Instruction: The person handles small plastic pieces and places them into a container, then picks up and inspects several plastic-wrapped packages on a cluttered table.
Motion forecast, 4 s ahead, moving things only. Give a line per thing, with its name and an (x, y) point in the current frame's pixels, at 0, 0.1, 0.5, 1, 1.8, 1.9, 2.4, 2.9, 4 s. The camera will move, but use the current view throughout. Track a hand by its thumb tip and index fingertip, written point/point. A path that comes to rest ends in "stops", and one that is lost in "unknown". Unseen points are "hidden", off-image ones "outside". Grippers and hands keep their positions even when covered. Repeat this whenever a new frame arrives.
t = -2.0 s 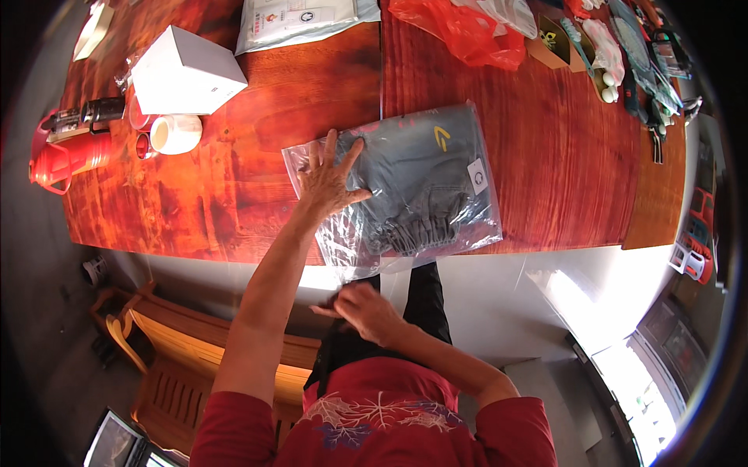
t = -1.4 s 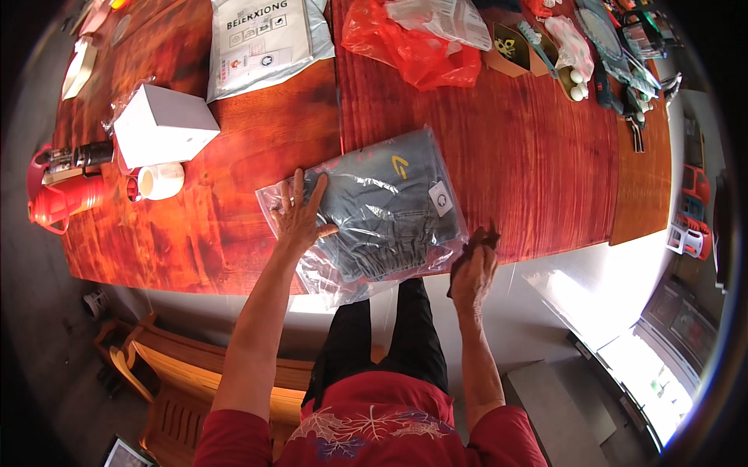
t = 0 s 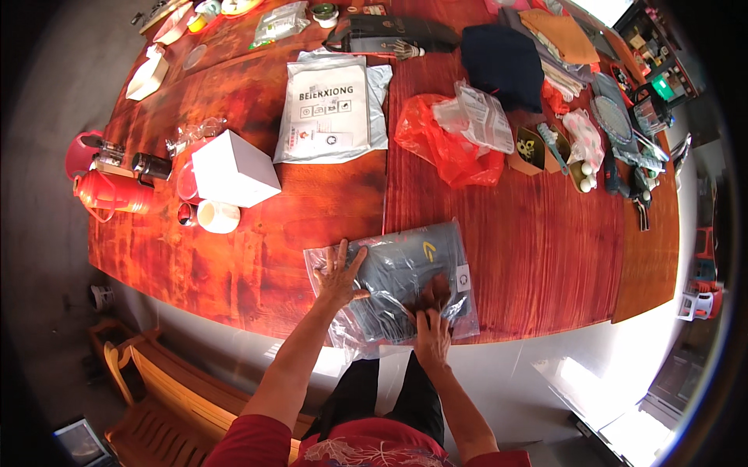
clear bag with gray garment: (395, 286) (395, 287) (397, 288) (408, 291) (499, 286) (496, 282) (504, 282) stops
white BEIERXIONG package: (326, 109) (326, 109) (326, 109) (326, 109) (326, 109) (326, 109) (325, 110) (331, 117) (352, 266)
brown wiping cloth: (431, 297) (431, 319) (412, 359) (434, 355) (530, 333) (524, 328) (456, 314) (453, 320) (367, 237)
left hand: (366, 298)/(365, 250) (367, 298)/(365, 251) (372, 281)/(364, 244) (392, 266)/(382, 251) (456, 212)/(452, 212) (400, 189)/(400, 188) (327, 152)/(327, 157) (330, 161)/(327, 153) (345, 324)/(343, 321)
right hand: (424, 327)/(422, 315) (428, 347)/(427, 335) (422, 337)/(419, 335) (441, 335)/(435, 333) (545, 313)/(542, 313) (539, 307)/(537, 306) (461, 293)/(464, 287) (456, 301)/(460, 296) (355, 274)/(354, 258)

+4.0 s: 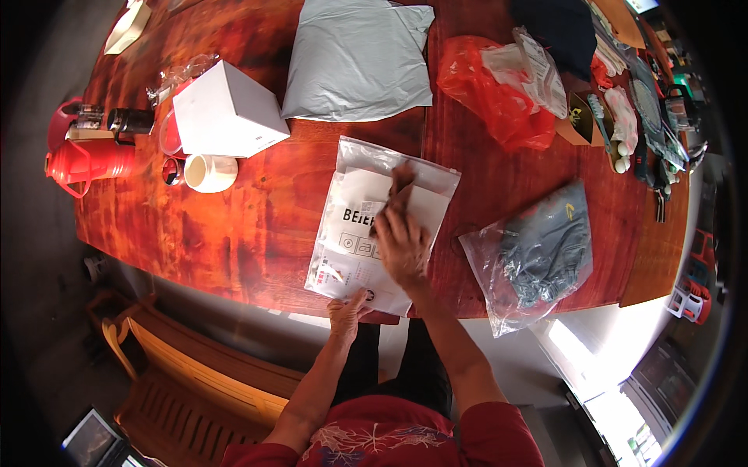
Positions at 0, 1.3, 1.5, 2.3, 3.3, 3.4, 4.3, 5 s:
white BEIERXIONG package: (376, 228) (382, 226) (382, 227) (381, 224) (382, 229) (384, 228) (383, 225) (402, 219)
brown wiping cloth: (397, 194) (403, 194) (455, 177) (363, 179) (402, 313) (398, 302) (430, 266) (503, 282)
left hand: (364, 292)/(361, 288) (364, 293)/(360, 287) (365, 292)/(362, 286) (369, 290)/(368, 286) (351, 285)/(362, 281) (338, 282)/(359, 279) (348, 280)/(347, 268) (387, 277)/(398, 271)
right hand: (381, 237)/(381, 219) (403, 228)/(403, 210) (447, 179)/(456, 167) (348, 213)/(352, 195) (391, 327)/(392, 310) (397, 307)/(398, 289) (425, 283)/(430, 266) (505, 282)/(515, 267)

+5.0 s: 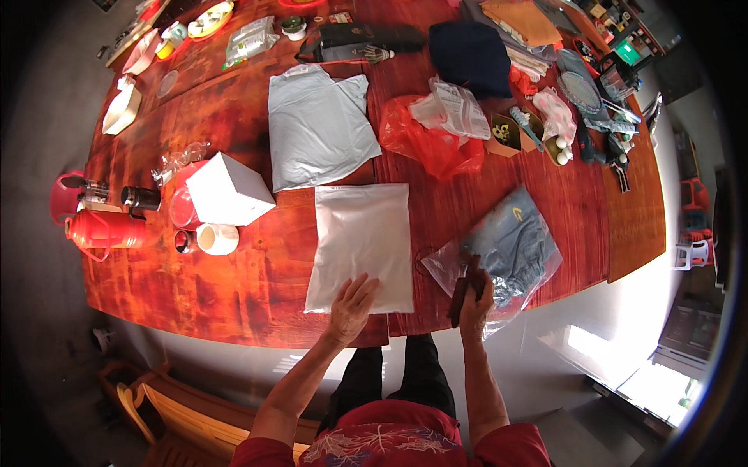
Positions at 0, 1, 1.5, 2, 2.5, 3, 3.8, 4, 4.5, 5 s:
white BEIERXIONG package: (361, 248) (361, 265) (366, 272) (364, 266) (362, 261) (367, 263) (358, 261) (351, 264) (352, 270) (429, 263)
brown wiping cloth: (466, 287) (384, 223) (331, 198) (355, 196) (337, 232) (337, 319) (385, 308) (406, 319) (391, 318) (439, 322)
left hand: (367, 300)/(373, 293) (355, 326)/(374, 305) (358, 324)/(376, 305) (363, 323)/(377, 304) (349, 334)/(347, 311) (359, 274)/(351, 248) (343, 276)/(326, 245) (326, 270)/(301, 256) (330, 284)/(327, 273) (403, 265)/(403, 255)
right hand: (469, 286)/(474, 273) (382, 232)/(379, 220) (343, 217)/(337, 207) (352, 221)/(350, 207) (337, 256)/(330, 245) (344, 338)/(335, 328) (387, 333)/(384, 320) (403, 320)/(416, 302) (387, 309)/(391, 299) (438, 320)/(439, 303)

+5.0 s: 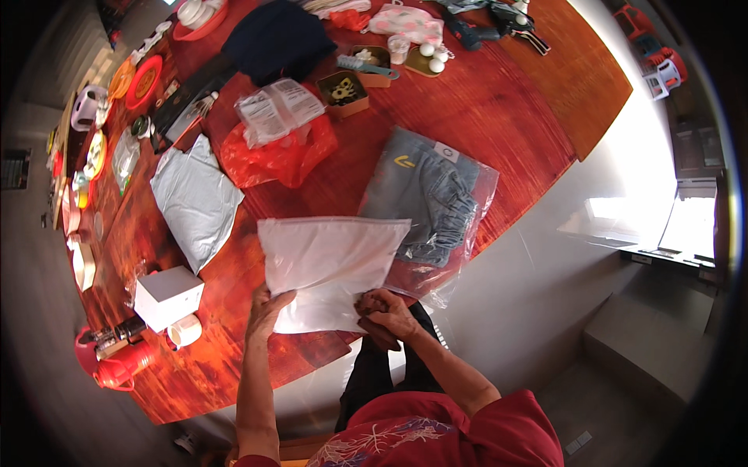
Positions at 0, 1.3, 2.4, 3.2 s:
clear bag with gray garment: (430, 210) (401, 224) (210, 224) (215, 224)
white BEIERXIONG package: (327, 271) (416, 220) (201, 209) (199, 214)
brown wiping cloth: (374, 318) (461, 274) (252, 220) (295, 221)
left hand: (295, 292)/(294, 281) (389, 235)/(377, 216) (193, 229)/(186, 224) (208, 120)/(200, 122)
right hand: (371, 316)/(365, 298) (455, 262)/(450, 241) (239, 210)/(234, 200) (295, 223)/(293, 205)

